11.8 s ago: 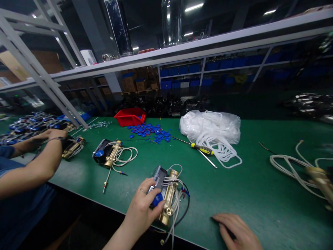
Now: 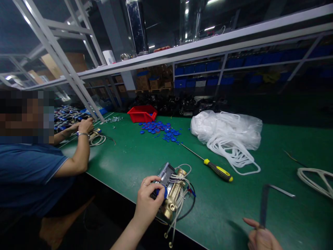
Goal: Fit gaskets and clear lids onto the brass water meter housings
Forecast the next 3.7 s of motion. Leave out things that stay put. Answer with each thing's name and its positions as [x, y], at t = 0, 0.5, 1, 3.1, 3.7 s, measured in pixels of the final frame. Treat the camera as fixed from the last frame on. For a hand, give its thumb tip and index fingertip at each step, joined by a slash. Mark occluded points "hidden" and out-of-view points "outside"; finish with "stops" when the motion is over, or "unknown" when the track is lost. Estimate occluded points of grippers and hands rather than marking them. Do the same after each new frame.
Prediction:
L-shaped metal tool: hidden [177, 195] [171, 198] hidden hidden
left hand: [160, 187]/[164, 191] [159, 192]/[163, 192] [157, 191]/[155, 195] [204, 172]/[208, 161] [301, 189]/[292, 176]

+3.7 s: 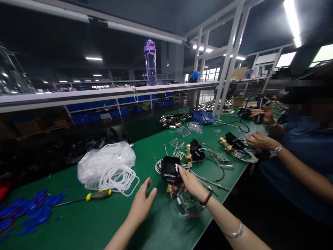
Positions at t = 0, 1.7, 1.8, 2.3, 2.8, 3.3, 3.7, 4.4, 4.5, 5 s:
black and brass water meter housing: [172, 172] hidden hidden [99, 247] [101, 245] stops
clear lid with circuit board: [186, 203] hidden hidden outside outside outside outside outside outside outside
white rubber gasket: hidden hidden hidden [118, 188] hidden outside outside outside outside outside
right hand: [178, 170]/[176, 174] [162, 151]/[164, 146] [154, 151]/[156, 146] [122, 179]/[125, 176] outside outside outside outside outside/[123, 248] [109, 216]/[107, 215]

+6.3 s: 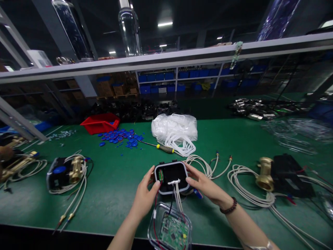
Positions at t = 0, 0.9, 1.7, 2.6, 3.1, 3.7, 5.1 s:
black and brass water meter housing: [171, 178] [171, 178] [172, 178] [170, 177] [170, 177] [171, 178] [171, 195]
clear lid with circuit board: [170, 228] [170, 228] [170, 228] [180, 219] [193, 204] [203, 199] [171, 212]
left hand: [158, 178]/[154, 164] [165, 191]/[153, 167] [167, 190]/[153, 167] [165, 210]/[166, 220] [160, 181]/[161, 184] [161, 177]/[165, 176] [160, 201]/[161, 187]
right hand: [185, 173]/[179, 161] [181, 190]/[182, 165] [182, 189]/[182, 166] [192, 224]/[179, 214] [199, 200]/[191, 188] [194, 201]/[197, 186] [184, 239]/[169, 215]

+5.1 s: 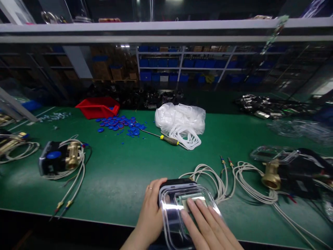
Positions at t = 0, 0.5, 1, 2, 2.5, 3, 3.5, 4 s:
black and brass water meter housing: [178, 190] [175, 190] [176, 191] [177, 177] [178, 178] [174, 180] stops
clear lid with circuit board: [189, 215] [184, 208] [179, 202] [171, 160] [173, 161] [172, 165] stops
left hand: [167, 196]/[167, 181] [167, 198]/[168, 183] [166, 193]/[168, 181] [175, 182]/[175, 182] [173, 168]/[170, 176] [177, 167]/[177, 168] [183, 184]/[177, 176] [164, 172]/[162, 171]

